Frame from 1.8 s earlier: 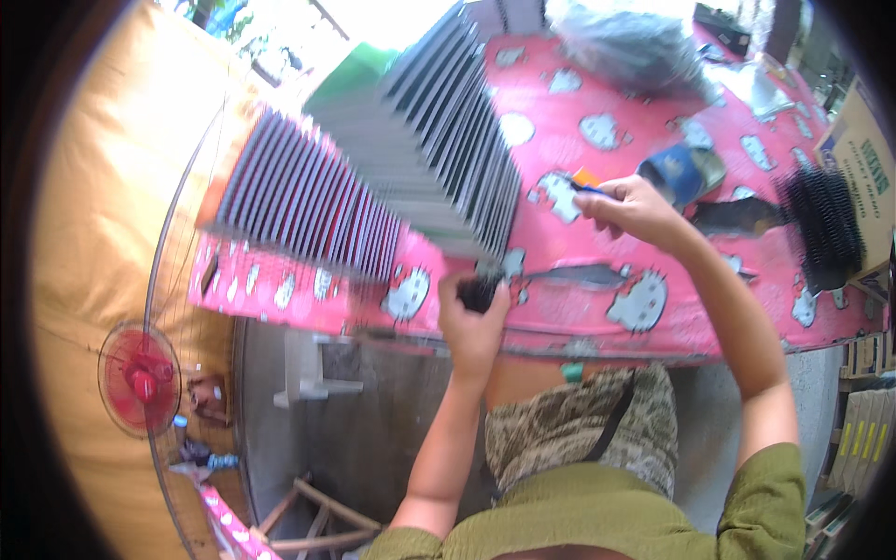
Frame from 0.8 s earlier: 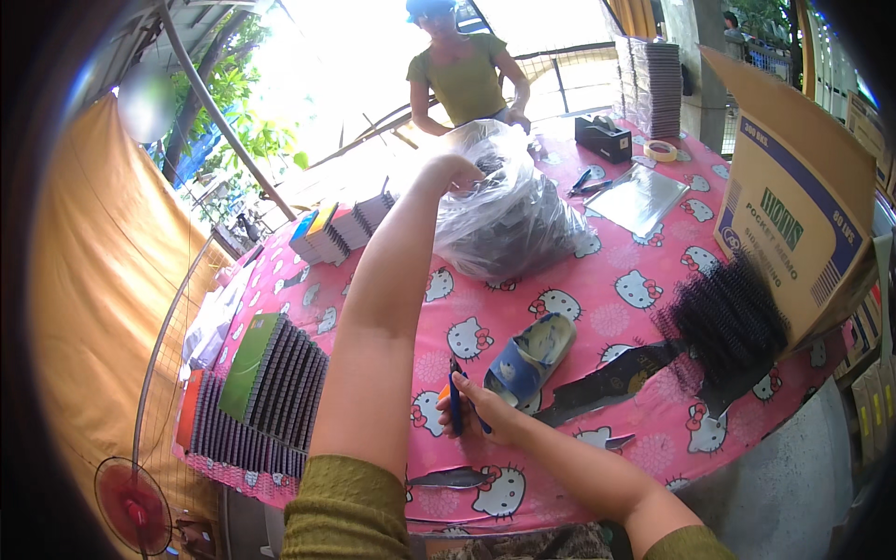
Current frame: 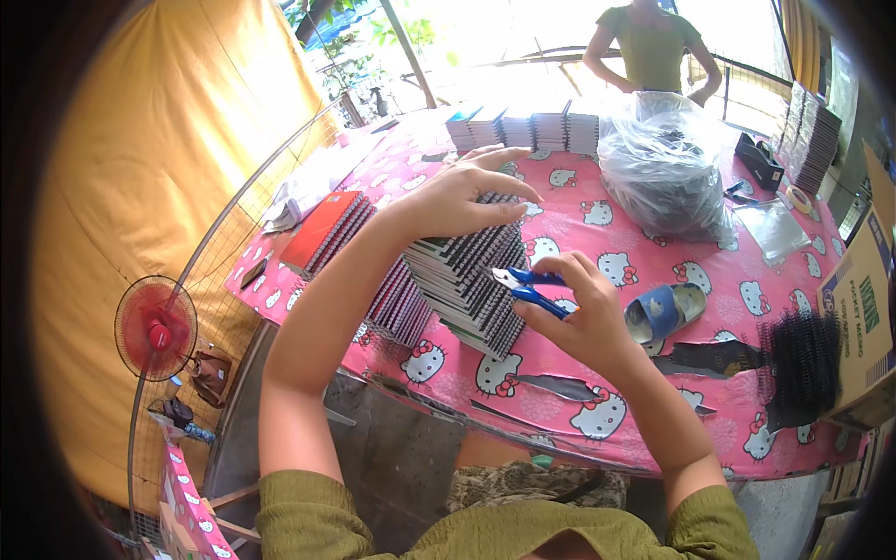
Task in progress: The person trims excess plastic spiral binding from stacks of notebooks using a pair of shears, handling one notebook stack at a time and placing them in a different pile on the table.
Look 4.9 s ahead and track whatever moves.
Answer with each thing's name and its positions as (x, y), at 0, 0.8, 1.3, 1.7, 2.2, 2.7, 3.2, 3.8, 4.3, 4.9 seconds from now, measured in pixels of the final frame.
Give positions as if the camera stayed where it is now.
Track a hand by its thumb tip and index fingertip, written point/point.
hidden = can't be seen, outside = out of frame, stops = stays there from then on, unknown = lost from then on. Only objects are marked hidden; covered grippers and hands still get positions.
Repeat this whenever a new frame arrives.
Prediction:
blue-handled shears: (525, 284) (507, 280) (508, 284) (499, 295) (505, 298) (507, 295) (500, 303) (512, 318) (570, 384) (570, 384)
left hand: (519, 215)/(532, 198) (529, 223)/(488, 223) (537, 217)/(487, 237) (538, 220)/(493, 236) (540, 217)/(497, 235) (541, 216)/(516, 221) (533, 211)/(493, 241) (517, 213)/(503, 218) (511, 208)/(515, 178) (409, 243)/(413, 198)
right hand: (521, 307)/(538, 270) (508, 302)/(526, 256) (507, 299)/(522, 272) (508, 296)/(512, 295) (511, 296)/(516, 296) (512, 300)/(520, 294) (505, 316)/(520, 305) (511, 342)/(530, 302) (562, 446)/(579, 417) (635, 458)/(642, 455)

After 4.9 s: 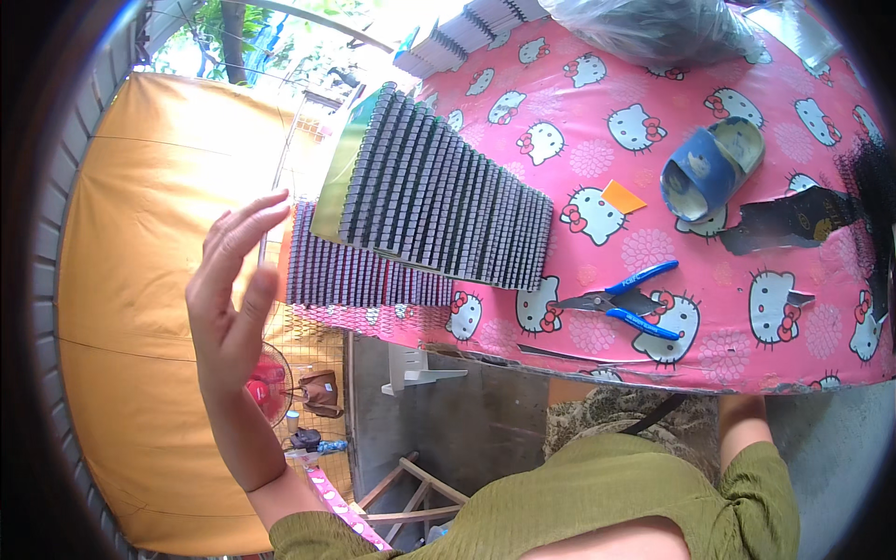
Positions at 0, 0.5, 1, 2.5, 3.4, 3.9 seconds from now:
blue-handled shears: (623, 301) (623, 301) (618, 301) (478, 254) (498, 262) (508, 260)
left hand: (281, 270)/(281, 208) (381, 253)/(448, 211) (394, 239)/(431, 216) (406, 232)/(444, 218) (424, 233)/(455, 221) (429, 239)/(467, 225)
right hand: (742, 340)/(748, 335) (685, 424)/(692, 413) (638, 326)/(630, 272) (487, 266)/(512, 240) (505, 278)/(514, 225) (517, 280)/(522, 229)

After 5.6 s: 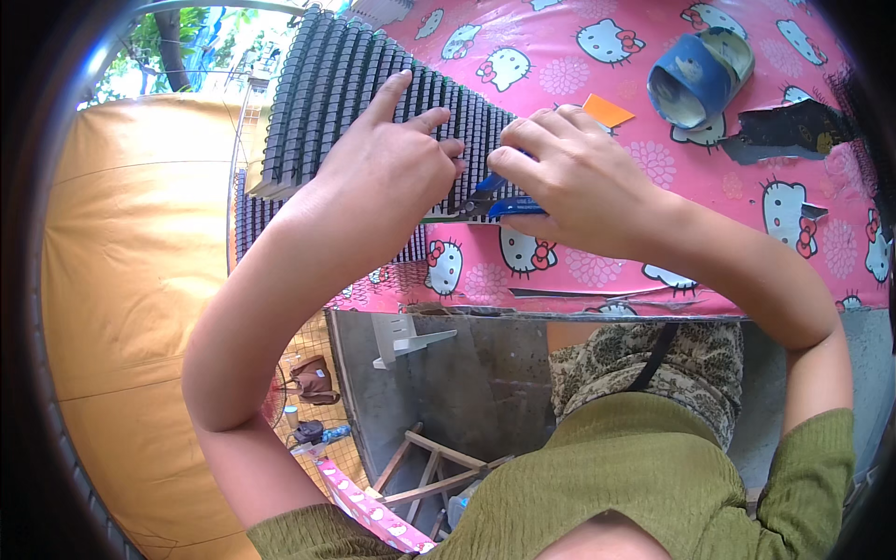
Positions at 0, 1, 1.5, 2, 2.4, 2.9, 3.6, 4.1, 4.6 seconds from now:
blue-handled shears: (497, 200) (518, 201) (527, 211) (540, 213) (524, 206) (536, 206) (536, 208) (543, 206) (558, 226)
left hand: (401, 179)/(446, 167) (416, 183)/(468, 163) (432, 186)/(482, 164) (432, 193)/(480, 169) (430, 193)/(479, 173) (444, 193)/(490, 171) (449, 194)/(495, 180) (456, 198)/(503, 182) (458, 199)/(509, 179)
right hand: (512, 219)/(507, 164) (522, 219)/(536, 178) (513, 214)/(542, 194) (514, 206)/(550, 197) (532, 221)/(540, 179) (545, 221)/(542, 174) (545, 221)/(548, 181) (545, 217)/(559, 185) (535, 221)/(569, 216)

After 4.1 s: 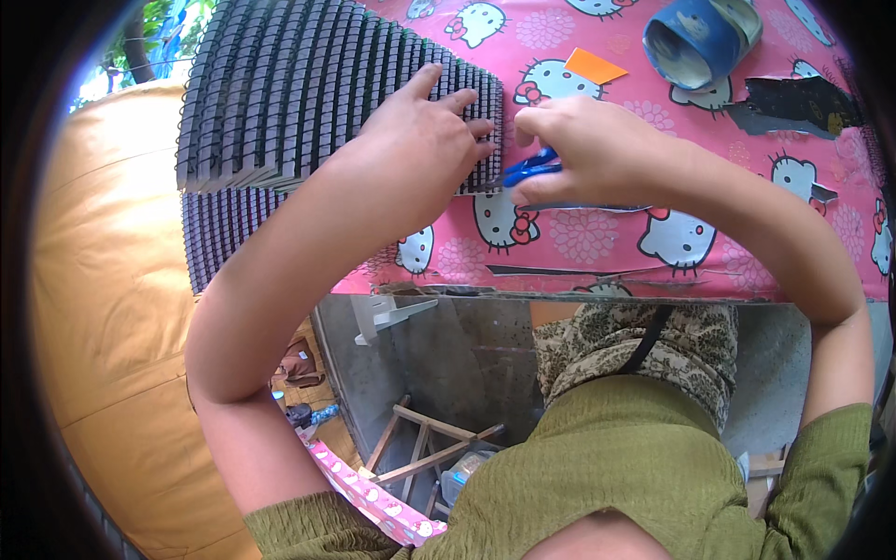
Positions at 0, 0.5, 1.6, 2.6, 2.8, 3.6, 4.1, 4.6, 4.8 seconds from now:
blue-handled shears: (524, 172) (542, 195) (536, 173) (527, 179) (530, 180) (532, 180) (532, 174) (646, 163) (646, 163)
stack of green spiral notebooks: (315, 98) (315, 98) (315, 98) (315, 98) (315, 98) (315, 98) (315, 98) (367, 76) (366, 74)
left hand: (423, 166)/(477, 145) (425, 166)/(485, 142) (441, 169)/(494, 149) (447, 177)/(501, 158) (446, 177)/(494, 161) (456, 179)/(501, 159) (466, 288)/(472, 221) (482, 187)/(431, 159) (490, 182)/(449, 161)
right hand: (527, 184)/(542, 147) (515, 189)/(554, 183) (547, 189)/(536, 136) (545, 194)/(534, 144) (547, 188)/(542, 145) (543, 191)/(542, 148) (544, 187)/(562, 146) (585, 218)/(579, 158) (559, 208)/(551, 149)

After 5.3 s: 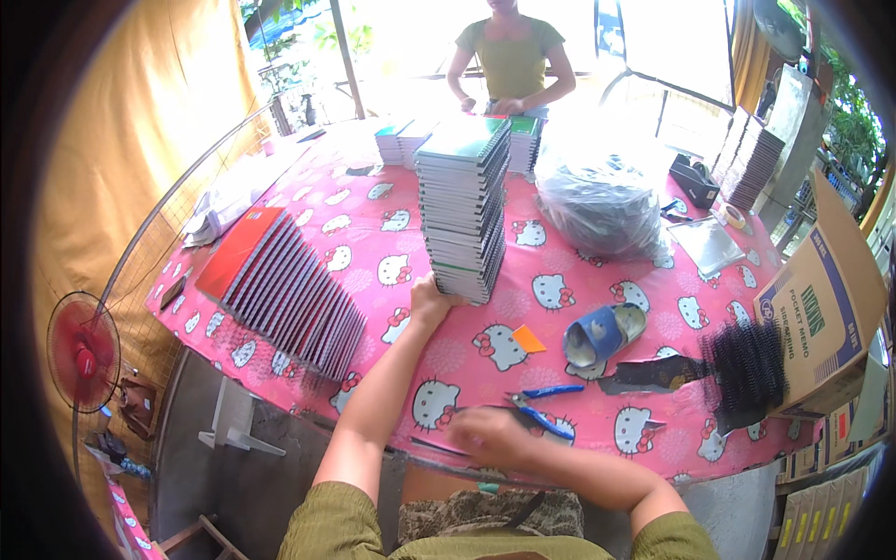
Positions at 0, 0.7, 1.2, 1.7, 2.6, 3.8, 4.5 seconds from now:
stack of green spiral notebooks: (463, 207) (508, 144) stops
stack of red spiral notebooks: (280, 294) (280, 294) (280, 294) (280, 294) (315, 289) (396, 299) (390, 296)
left hand: (467, 301)/(449, 280) (505, 214)/(491, 198) (507, 229)/(468, 204) (378, 448)/(368, 437) (355, 382)/(332, 364) (285, 306)/(322, 274) (343, 370)/(300, 337)
right hand: (452, 441)/(453, 434) (434, 467)/(439, 462) (446, 456)/(447, 454) (448, 398)/(442, 369) (395, 325)/(388, 305) (471, 213)/(457, 242) (529, 427)/(549, 373)

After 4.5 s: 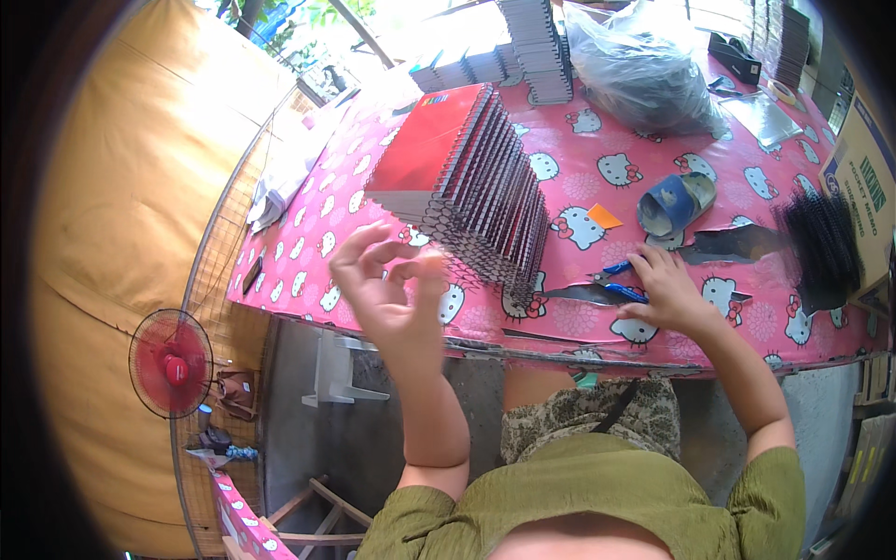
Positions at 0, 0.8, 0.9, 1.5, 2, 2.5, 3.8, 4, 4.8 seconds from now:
blue-handled shears: (616, 281) (502, 189) (501, 191) (517, 194) (514, 196) (509, 197) (527, 221) (505, 224) (529, 228)
left hand: (418, 239)/(376, 226) (454, 218)/(429, 215) (453, 217)/(428, 214) (447, 217)/(423, 221) (450, 215)/(423, 227) (449, 215)/(424, 226) (457, 232)/(419, 223) (460, 231)/(423, 221) (470, 246)/(437, 238)
right hand: (616, 306)/(628, 248) (502, 213)/(517, 158) (502, 214)/(515, 155) (507, 226)/(556, 172) (507, 227)/(549, 172) (504, 229)/(550, 175) (518, 248)/(556, 193) (504, 248)/(553, 213) (523, 254)/(558, 199)

